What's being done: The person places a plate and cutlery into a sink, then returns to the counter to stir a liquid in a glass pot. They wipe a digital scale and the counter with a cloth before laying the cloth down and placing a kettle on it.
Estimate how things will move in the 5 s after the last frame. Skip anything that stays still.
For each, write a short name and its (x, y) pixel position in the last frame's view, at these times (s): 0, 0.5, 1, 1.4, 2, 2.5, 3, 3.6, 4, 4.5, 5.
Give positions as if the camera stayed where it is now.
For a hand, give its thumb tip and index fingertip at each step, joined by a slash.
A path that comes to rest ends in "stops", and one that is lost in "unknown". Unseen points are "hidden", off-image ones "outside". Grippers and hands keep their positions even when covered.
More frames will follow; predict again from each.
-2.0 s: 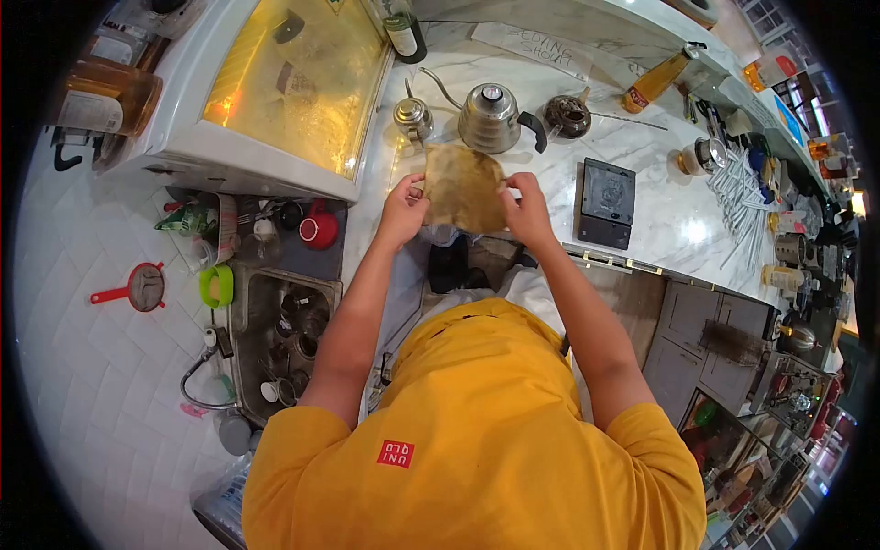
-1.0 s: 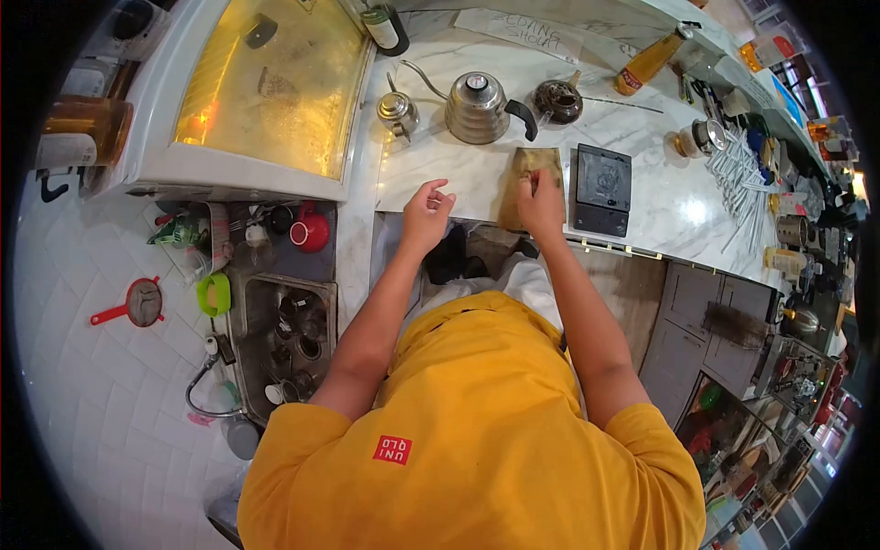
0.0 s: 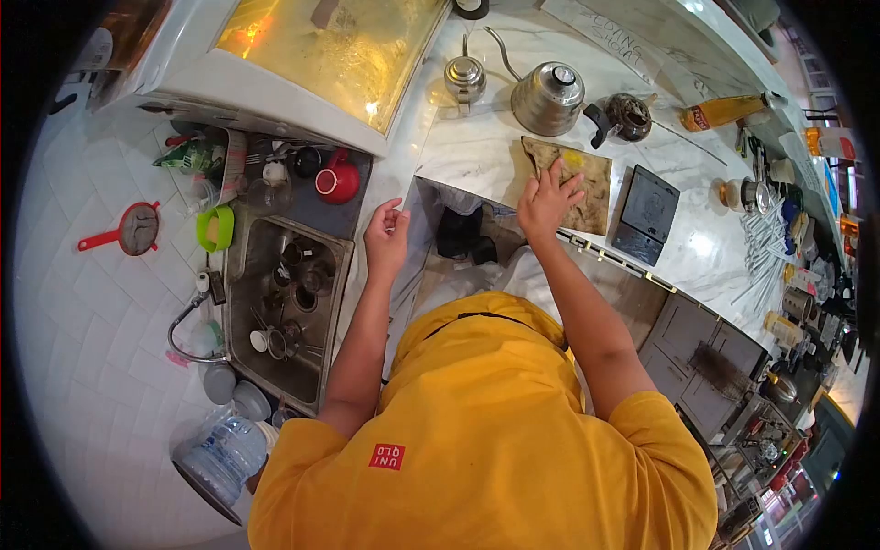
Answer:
stained brown cloth: (569, 186) (475, 180) (549, 215) (589, 206) (524, 194) (615, 204) (563, 227) (677, 207) (675, 206) (669, 208) (656, 210)
left hand: (407, 213)/(401, 202) (394, 215)/(390, 203) (417, 214)/(414, 201) (443, 209)/(440, 197) (450, 215)/(447, 205) (431, 223)/(430, 211) (455, 210)/(455, 199) (570, 234)/(567, 220) (612, 245)/(606, 231) (631, 260)/(625, 210) (630, 263)/(632, 207)
right hand: (532, 180)/(538, 168) (439, 190)/(445, 172) (606, 207)/(570, 194) (567, 198)/(574, 189) (550, 190)/(530, 178) (621, 222)/(616, 207) (597, 226)/(573, 210) (668, 225)/(668, 211) (690, 214)/(694, 209) (670, 210)/(693, 186) (656, 239)/(664, 214)

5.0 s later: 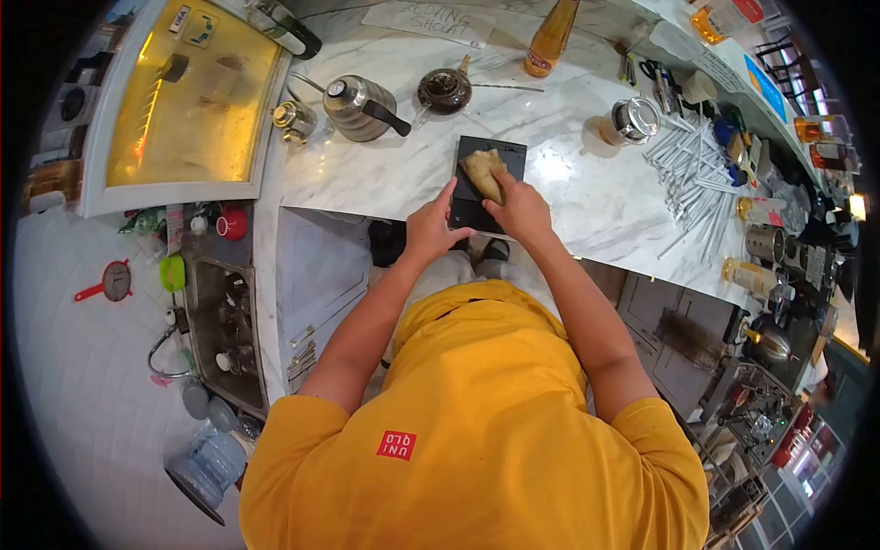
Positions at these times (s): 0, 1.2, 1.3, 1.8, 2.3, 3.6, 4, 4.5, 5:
stained brown cloth: (483, 173) (463, 178) (463, 177) (479, 157) (512, 137) (544, 198) (553, 208) (517, 207) (513, 217)
black digital scale: (488, 187) (489, 181) (489, 180) (488, 184) (490, 184) (499, 185) (479, 190) (377, 193) (376, 190)
left hand: (472, 237)/(454, 178) (460, 231)/(451, 180) (460, 231)/(451, 182) (464, 218)/(452, 186) (465, 218)/(453, 189) (484, 193)/(468, 194) (454, 198)/(444, 195) (351, 198)/(343, 196) (352, 194)/(342, 193)
right hand: (489, 204)/(498, 174) (483, 205)/(470, 180) (485, 200)/(470, 178) (501, 180)/(489, 157) (530, 164)/(515, 139) (542, 206)/(549, 185) (552, 213)/(558, 191) (513, 213)/(527, 193) (508, 219)/(529, 207)

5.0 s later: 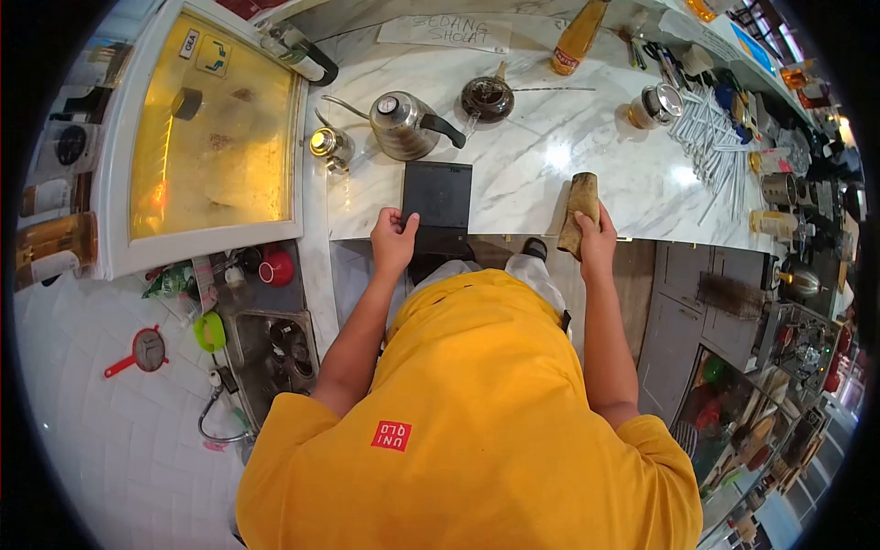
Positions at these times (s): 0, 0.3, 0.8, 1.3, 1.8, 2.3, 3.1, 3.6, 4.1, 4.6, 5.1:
stained brown cloth: (580, 212) (577, 212) (590, 207) (650, 196) (628, 153) (532, 151) (525, 165) (575, 206) (639, 192) (567, 221) (647, 180)
black digital scale: (436, 208) (437, 204) (449, 196) (453, 195) stops
left hand: (415, 215)/(402, 215) (415, 210)/(402, 206) (432, 206)/(417, 201) (445, 212)/(415, 201) (463, 216)/(436, 199) (427, 236)/(407, 222) (453, 244)/(440, 206) (454, 244)/(441, 207) (466, 249)/(448, 214) (469, 242)/(453, 209) (482, 241)/(467, 212)
right hand: (579, 214)/(591, 200) (576, 214)/(587, 199) (590, 208)/(599, 191) (645, 201)/(658, 182) (624, 169)/(625, 151) (549, 170)/(539, 153) (535, 195)/(518, 180) (575, 237)/(575, 215) (628, 212)/(632, 188) (571, 234)/(572, 214) (631, 191)/(636, 169)

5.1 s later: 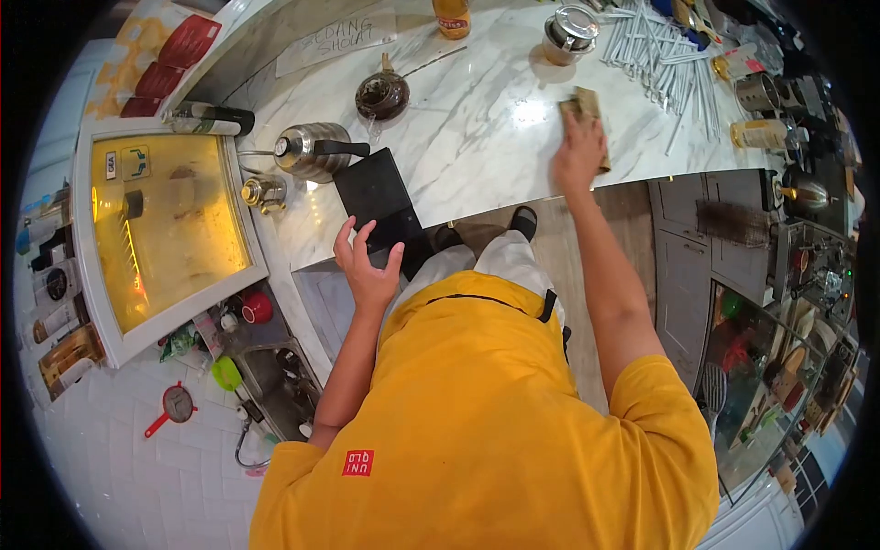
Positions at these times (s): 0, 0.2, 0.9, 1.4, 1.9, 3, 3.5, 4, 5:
stained brown cloth: (584, 121) (513, 124) (660, 158) (641, 138) (618, 100) (562, 83) (490, 84) (485, 92) (426, 52)
left hand: (399, 245)/(374, 223) (396, 250)/(374, 231) (444, 222)/(427, 198) (481, 222)/(466, 197) (491, 229)/(475, 208) (497, 218)/(474, 201) (486, 221)/(463, 204) (433, 234)/(407, 221) (386, 253)/(362, 241)
right hand: (569, 138)/(568, 112) (507, 152)/(493, 124) (645, 180)/(652, 157) (627, 147)/(634, 128) (609, 115)/(606, 94) (575, 106)/(562, 95) (508, 102)/(489, 96) (514, 114)/(495, 95) (438, 71)/(424, 50)

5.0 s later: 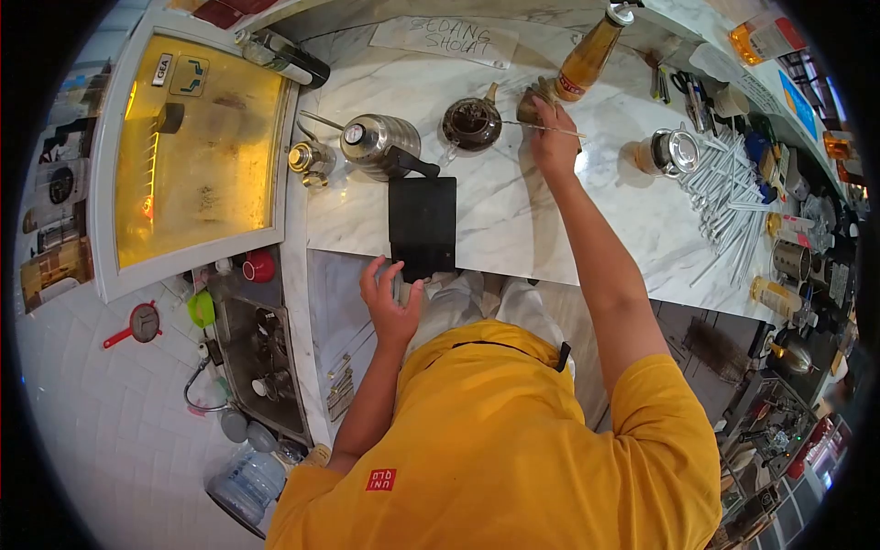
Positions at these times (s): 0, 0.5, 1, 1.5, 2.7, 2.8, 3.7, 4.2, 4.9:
stained brown cloth: (536, 103) (521, 100) (510, 138) (550, 189) (622, 254) (572, 244) (565, 281) (583, 281) (643, 278)
black digital scale: (422, 224) (422, 224) (422, 224) (422, 224) (424, 224) (423, 222) (426, 228) (462, 259) (575, 231)
long metal bar spoon: (538, 126) (539, 127) (525, 152) (461, 192) stops
left hand: (419, 284)/(401, 265) (416, 286)/(398, 268) (409, 288)/(392, 270) (424, 278)/(402, 254) (407, 259)/(387, 232) (403, 253)/(385, 229) (409, 236)/(402, 226) (440, 266)/(435, 251) (556, 238)/(546, 223)
right hand: (538, 128)/(535, 100) (529, 117)/(514, 103) (518, 161)/(505, 153) (560, 213)/(557, 193) (613, 272)/(620, 253) (565, 269)/(567, 253) (577, 280)/(585, 264) (600, 281)/(602, 262) (657, 276)/(655, 257)

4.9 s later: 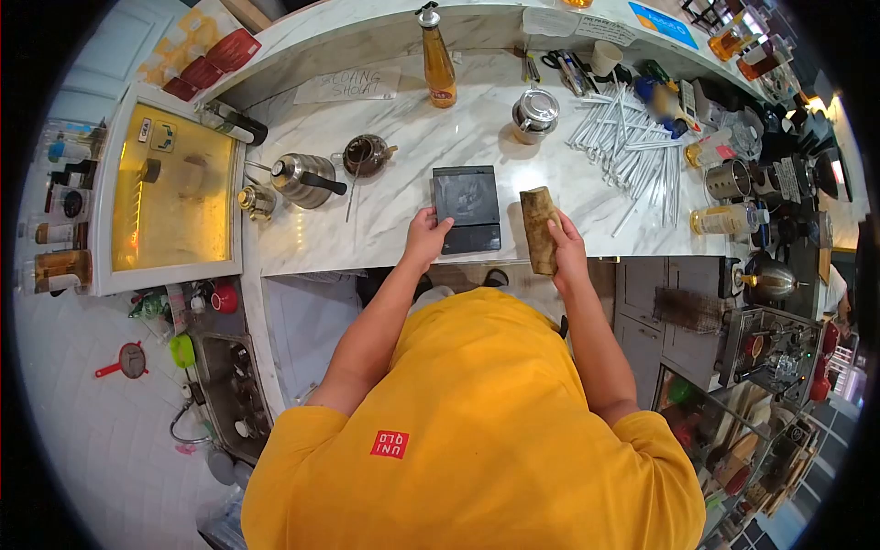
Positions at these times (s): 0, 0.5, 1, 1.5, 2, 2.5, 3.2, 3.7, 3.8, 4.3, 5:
stained brown cloth: (539, 230) (534, 227) (511, 227) (397, 241) (314, 238) (302, 249) (314, 243) (314, 246) (309, 247) (310, 250) (308, 241)
left hand: (450, 219)/(442, 211) (451, 225)/(439, 215) (428, 243)/(412, 231) (331, 270)/(321, 259) (271, 261)/(265, 252) (291, 234)/(295, 233) (297, 242)/(300, 228) (298, 251)/(281, 231) (291, 250)/(281, 232) (290, 254)/(280, 235) (271, 239)/(276, 230)
right hand: (549, 221)/(548, 208) (543, 218)/(540, 204) (518, 218)/(512, 203) (397, 234)/(397, 220) (308, 237)/(327, 211) (314, 239)/(324, 221) (325, 231)/(332, 229) (334, 237)/(341, 230) (330, 238)/(337, 231) (336, 254)/(346, 238) (341, 226)/(343, 228)

